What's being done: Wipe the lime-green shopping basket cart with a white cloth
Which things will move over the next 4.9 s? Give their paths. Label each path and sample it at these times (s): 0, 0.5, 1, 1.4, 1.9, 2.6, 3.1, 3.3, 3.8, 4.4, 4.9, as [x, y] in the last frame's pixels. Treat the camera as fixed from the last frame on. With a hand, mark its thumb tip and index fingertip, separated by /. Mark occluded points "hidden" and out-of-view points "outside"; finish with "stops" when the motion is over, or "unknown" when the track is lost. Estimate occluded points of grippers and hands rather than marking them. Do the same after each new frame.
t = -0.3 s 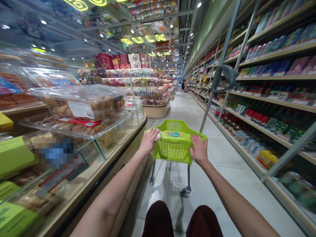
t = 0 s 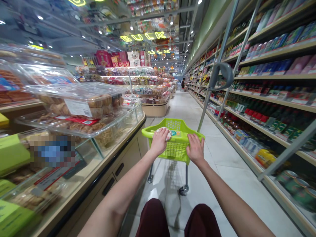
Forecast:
white cloth: [168, 136] [166, 136] [170, 135] [183, 136] [178, 133] [168, 133] [187, 133] [182, 132] [184, 133] [180, 133] [177, 133]
left hand: [165, 140]/[168, 130] [163, 140]/[168, 131] [172, 138]/[171, 131] [185, 141]/[184, 134] [180, 137]/[177, 126] [167, 143]/[162, 130] [168, 145]/[165, 132] [168, 145]/[165, 132] [170, 147]/[167, 133] [164, 147]/[161, 133] [163, 144]/[162, 133]
right hand: [189, 146]/[188, 135] [189, 147]/[187, 135] [189, 147]/[187, 136] [191, 145]/[193, 133] [177, 139]/[176, 128] [171, 140]/[166, 134] [190, 138]/[186, 132] [180, 140]/[180, 132] [184, 141]/[182, 134] [181, 140]/[178, 133] [178, 141]/[174, 135]

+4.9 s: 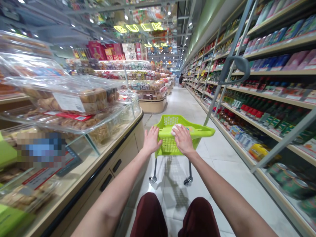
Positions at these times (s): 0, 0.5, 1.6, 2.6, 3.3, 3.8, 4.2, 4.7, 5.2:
lime-green shopping basket cart: [178, 135] [177, 136] [182, 136] [186, 137] [188, 142] stops
white cloth: [176, 129] [188, 128] [198, 134] [201, 136] [204, 140] [200, 143] [186, 143] [189, 144] [178, 143]
left hand: [161, 140]/[160, 129] [169, 143]/[169, 132] [182, 150]/[183, 136] [187, 149]/[187, 134] [185, 154]/[184, 140] [175, 158]/[176, 144] [173, 158]/[174, 144] [192, 149]/[189, 142] [177, 144]/[177, 141]
right hand: [176, 136]/[172, 130] [190, 133]/[187, 127] [200, 139]/[197, 133] [204, 139]/[201, 134] [206, 145]/[203, 139] [201, 149]/[197, 143] [187, 151]/[185, 143] [196, 150]/[193, 143] [202, 147]/[199, 141]

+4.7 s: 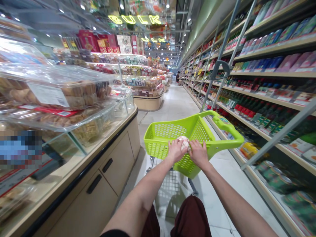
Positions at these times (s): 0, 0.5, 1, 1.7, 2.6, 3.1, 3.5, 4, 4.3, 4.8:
lime-green shopping basket cart: [184, 142] [185, 141] [183, 145] [184, 150] [183, 154] [182, 156] stops
white cloth: [184, 143] [172, 142] [153, 141] [151, 147] [155, 148] [169, 151] [184, 156] [190, 158] [199, 166] [211, 153]
left hand: [187, 148]/[184, 141] [172, 143]/[172, 139] [152, 145]/[154, 140] [150, 151]/[153, 145] [157, 152]/[156, 146] [168, 154]/[167, 148] [183, 164]/[183, 151] [192, 162]/[194, 158] [202, 175]/[207, 170] [181, 171]/[181, 154]
right hand: [191, 150]/[189, 142] [197, 147]/[194, 140] [196, 150]/[193, 145] [195, 154]/[192, 150] [193, 159]/[189, 153] [197, 162]/[192, 153] [186, 159]/[188, 150] [190, 174]/[192, 157] [204, 175]/[198, 161] [216, 163]/[208, 152]

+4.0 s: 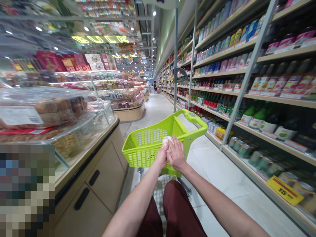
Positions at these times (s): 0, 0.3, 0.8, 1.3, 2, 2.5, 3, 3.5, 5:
lime-green shopping basket cart: [159, 142] [159, 142] [159, 142] [159, 143] [161, 142] [163, 141] [162, 140] [163, 138] [164, 138]
white cloth: [166, 142] [174, 145] [182, 135] [168, 141] [185, 150] [182, 153] [179, 152] [175, 149] [154, 142]
left hand: [169, 144]/[171, 141] [177, 151]/[181, 148] [164, 156]/[161, 143] [158, 160]/[156, 147] [167, 168]/[167, 153] [172, 172]/[171, 157] [170, 169]/[171, 154] [164, 164]/[164, 151] [149, 162]/[148, 150]
right hand: [168, 153]/[167, 140] [180, 151]/[173, 142] [187, 140]/[180, 134] [171, 147]/[165, 142] [189, 158]/[182, 152] [186, 161]/[179, 155] [183, 159]/[177, 154] [179, 155]/[173, 151] [155, 151]/[152, 147]

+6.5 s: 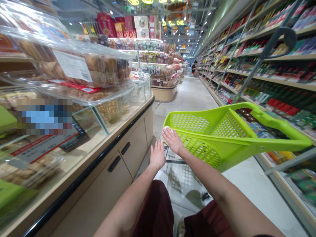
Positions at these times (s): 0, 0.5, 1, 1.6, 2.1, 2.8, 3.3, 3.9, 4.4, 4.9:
white cloth: [165, 131] [177, 133] [185, 136] [198, 135] [208, 148] [238, 141] [276, 144] [249, 142] [221, 137] [201, 140]
left hand: [163, 156]/[163, 143] [169, 157]/[170, 143] [176, 158]/[178, 143] [186, 159]/[188, 143] [198, 165]/[201, 149] [217, 173]/[221, 155] [234, 172]/[241, 154] [221, 169]/[228, 153] [203, 162]/[206, 147] [191, 161]/[194, 146]
right hand: [167, 141]/[163, 135] [178, 144]/[173, 137] [185, 148]/[180, 141] [199, 148]/[193, 140] [209, 160]/[203, 152] [236, 154]/[233, 143] [275, 158]/[271, 143] [248, 156]/[243, 143] [220, 151]/[215, 141] [202, 152]/[197, 145]

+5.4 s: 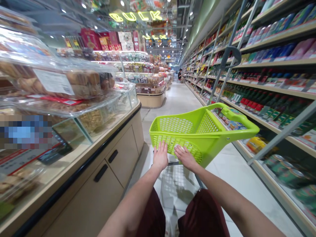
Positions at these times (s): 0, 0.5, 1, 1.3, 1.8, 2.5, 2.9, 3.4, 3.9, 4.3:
white cloth: [176, 148] [168, 147] [160, 144] [151, 133] [160, 137] [221, 118] [205, 130] [191, 136] [202, 131] [191, 134]
left hand: [165, 157]/[167, 144] [158, 157]/[158, 144] [151, 154]/[151, 142] [150, 154]/[149, 141] [153, 156]/[153, 143] [173, 142]/[171, 128] [170, 145]/[171, 133] [161, 149]/[161, 136] [158, 147]/[159, 134] [158, 153]/[160, 139]
right hand: [178, 156]/[174, 153] [169, 154]/[165, 151] [161, 151]/[157, 148] [153, 143]/[148, 138] [162, 148]/[157, 142] [223, 129]/[216, 119] [207, 137]/[202, 130] [192, 138]/[190, 131] [206, 134]/[202, 127] [191, 139]/[189, 131]

